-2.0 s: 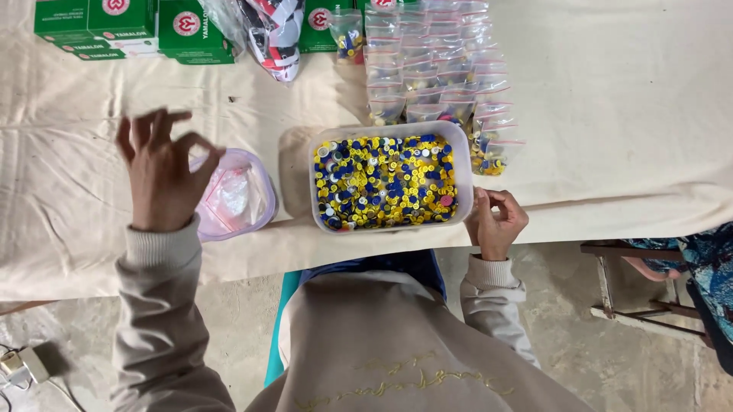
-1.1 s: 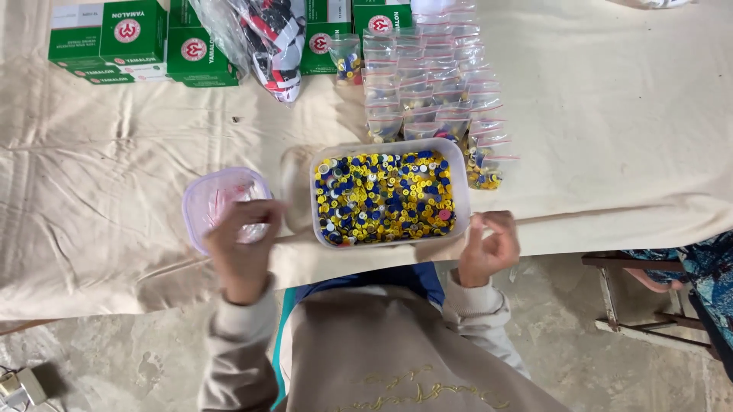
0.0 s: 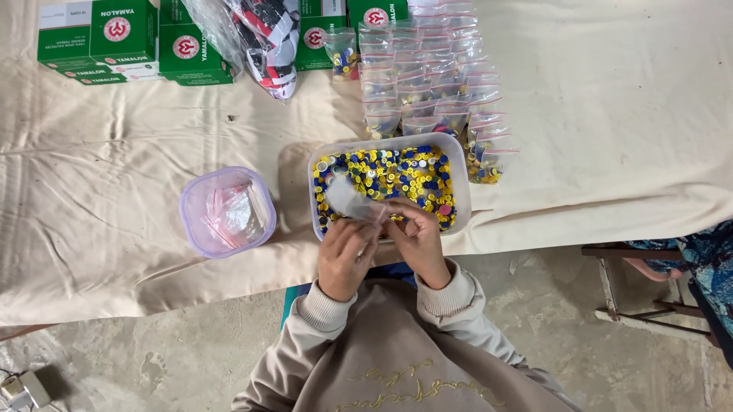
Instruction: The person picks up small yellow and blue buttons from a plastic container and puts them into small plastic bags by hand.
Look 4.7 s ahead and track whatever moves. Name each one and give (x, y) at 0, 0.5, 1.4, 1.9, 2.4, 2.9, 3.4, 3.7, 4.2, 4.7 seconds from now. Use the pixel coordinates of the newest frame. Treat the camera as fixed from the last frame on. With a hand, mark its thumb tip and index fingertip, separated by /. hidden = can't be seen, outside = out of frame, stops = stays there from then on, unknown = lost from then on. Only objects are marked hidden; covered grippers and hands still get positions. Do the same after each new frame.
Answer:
small clear zip bag: (353, 200) (365, 222) (336, 201) (352, 198) (359, 195) (348, 194) (352, 196) (356, 198) (363, 198) (363, 200)
pinch of small buttons: hidden hidden hidden hidden hidden hidden hidden (386, 169) (370, 184) (372, 190)
left hand: (373, 225)/(379, 230) (353, 212)/(354, 199) (355, 210)/(330, 179) (367, 208)/(347, 177) (374, 205)/(353, 177) (364, 201)/(342, 173) (365, 204)/(344, 173) (371, 208)/(350, 178) (380, 209)/(359, 180) (382, 209)/(360, 181)
right hand: (383, 218)/(378, 213) (377, 226)/(383, 217) (387, 166)/(389, 162) (389, 175)/(387, 168) (362, 194)/(360, 190) (388, 170)/(391, 164) (385, 177)/(389, 179) (389, 176)/(388, 166) (370, 193)/(370, 176) (371, 196)/(370, 181)

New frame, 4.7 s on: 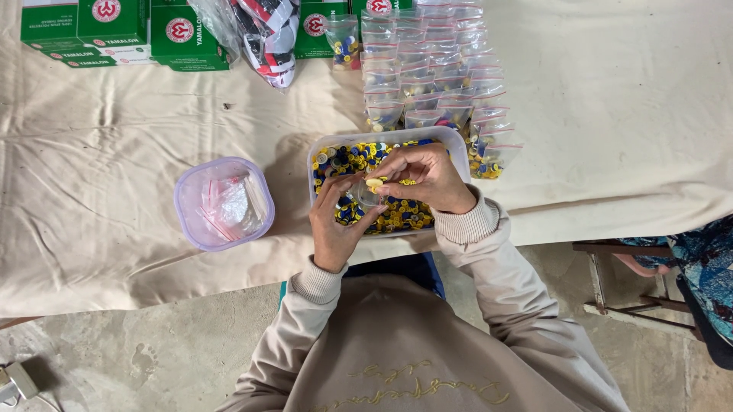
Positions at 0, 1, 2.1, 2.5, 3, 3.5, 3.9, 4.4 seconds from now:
small clear zip bag: (365, 193) (364, 194) (341, 195) (341, 197) (349, 197) (353, 201) (355, 198) (330, 189)
left hand: (384, 203)/(363, 174) (380, 204)/(361, 176) (357, 200)/(332, 171) (357, 202)/(333, 174) (364, 204)/(343, 176) (373, 208)/(348, 178) (372, 204)/(349, 175) (351, 195)/(323, 166)
right hand: (374, 190)/(373, 174) (376, 196)/(374, 184) (371, 175)/(369, 158) (374, 163)/(375, 169) (373, 189)/(372, 179) (357, 194)/(356, 184) (355, 191)/(356, 182) (366, 185)/(365, 181)

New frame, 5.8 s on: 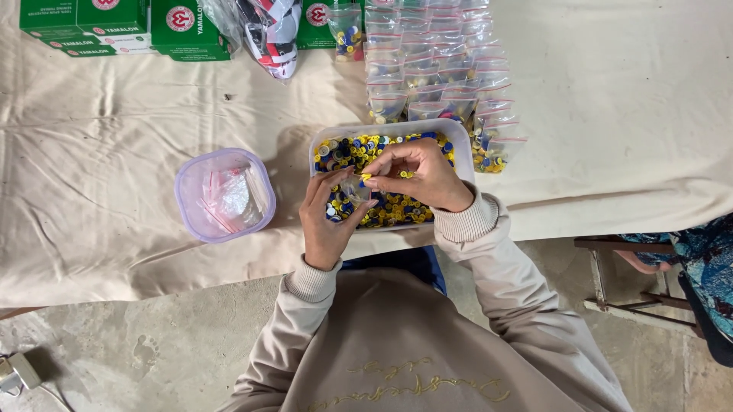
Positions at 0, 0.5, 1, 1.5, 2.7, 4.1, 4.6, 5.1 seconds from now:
pinch of small buttons: hidden hidden hidden hidden hidden hidden (380, 160) (366, 180)
right hand: (366, 184)/(364, 173) (367, 186)/(363, 175) (366, 179)/(361, 172) (374, 154)/(375, 144) (367, 180)/(363, 170) (367, 171)/(370, 166) (379, 167)/(375, 156) (363, 183)/(359, 171)

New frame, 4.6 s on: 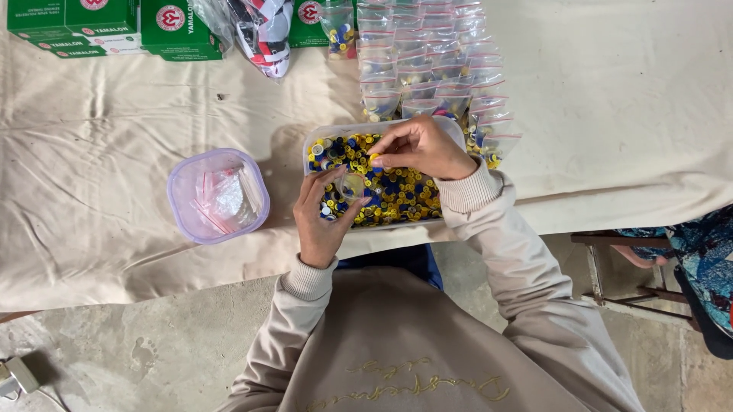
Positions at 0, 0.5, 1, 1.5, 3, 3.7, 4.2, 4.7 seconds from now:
small clear zip bag: (352, 185) (354, 188) (353, 188) (355, 188) (352, 189) (330, 181) (333, 184) (356, 188)
pinch of small buttons: (374, 158) (360, 179) (357, 186) (361, 182) hidden hidden hidden hidden
left hand: (366, 197)/(344, 166) (371, 197)/(348, 167) (368, 195)/(350, 167) (372, 196)/(350, 168) (368, 194)/(348, 171) (348, 187)/(320, 157) (350, 190)/(324, 159) (371, 198)/(349, 166)
right hand: (373, 165)/(369, 154) (357, 182)/(353, 169) (356, 186)/(351, 182) (361, 186)/(354, 179) (361, 189)/(352, 183) (364, 208)/(357, 203) (364, 208)/(362, 204) (386, 181)/(387, 166)

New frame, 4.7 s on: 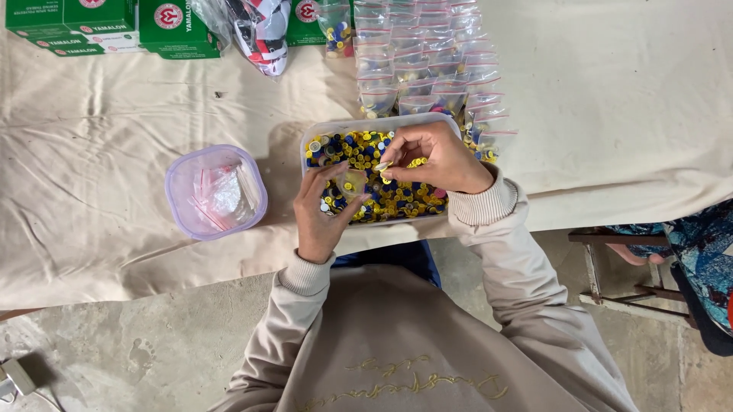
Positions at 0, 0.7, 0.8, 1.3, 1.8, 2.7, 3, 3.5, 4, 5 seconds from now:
small clear zip bag: (352, 183) (361, 186) (361, 185) (359, 184) (359, 185) (323, 171) (321, 172) (331, 179) (355, 184) (355, 186)
pinch of small buttons: (384, 168) (369, 174) (370, 171) (375, 179) (377, 175) hidden hidden hidden hidden hidden
left hand: (367, 193)/(345, 161) (376, 192)/(358, 166) (375, 192)/(357, 166) (373, 191)/(355, 163) (373, 191)/(355, 165) (341, 180)/(312, 150) (339, 181)/(310, 152) (349, 185)/(322, 154) (370, 192)/(350, 162) (370, 192)/(354, 163)
right hand: (382, 175)/(382, 161) (367, 181)/(368, 167) (369, 177)/(368, 164) (372, 183)/(375, 172) (373, 182)/(371, 170) (346, 193)/(343, 181) (328, 208)/(331, 194) (360, 176)/(363, 171) (370, 178)/(368, 172) (357, 177)/(357, 170)

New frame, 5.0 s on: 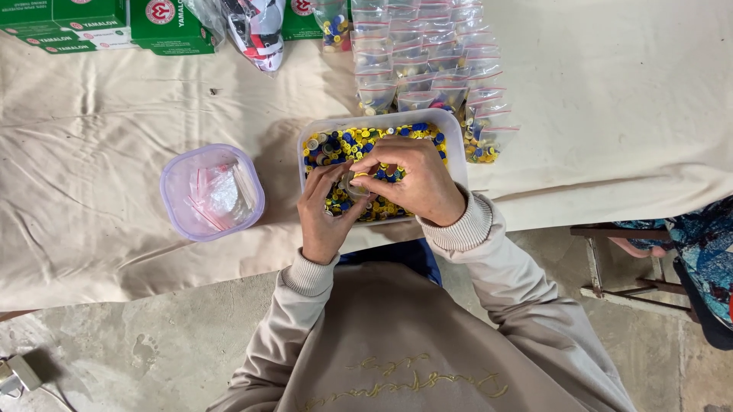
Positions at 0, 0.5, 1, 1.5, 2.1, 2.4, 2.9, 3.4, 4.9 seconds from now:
small clear zip bag: (353, 185) (348, 180) (328, 175) (341, 180) (347, 184) (347, 182) (332, 177) (338, 179) (360, 150)
pinch of small buttons: hidden hidden hidden (368, 172) (352, 179) hidden hidden hidden hidden
left hand: (368, 191)/(351, 163) (363, 186)/(341, 160) (347, 182)/(321, 154) (356, 188)/(332, 156) (364, 190)/(345, 162) (363, 189)/(344, 164) (350, 185)/(324, 154) (354, 187)/(330, 157) (375, 154)/(369, 154)
right hand: (354, 177)/(354, 171) (368, 151)/(367, 148) (344, 216)/(347, 210) (369, 177)/(365, 169) (354, 182)/(348, 176) (347, 186)/(345, 173) (354, 208)/(359, 203) (370, 182)/(366, 177) (370, 140)/(368, 138)

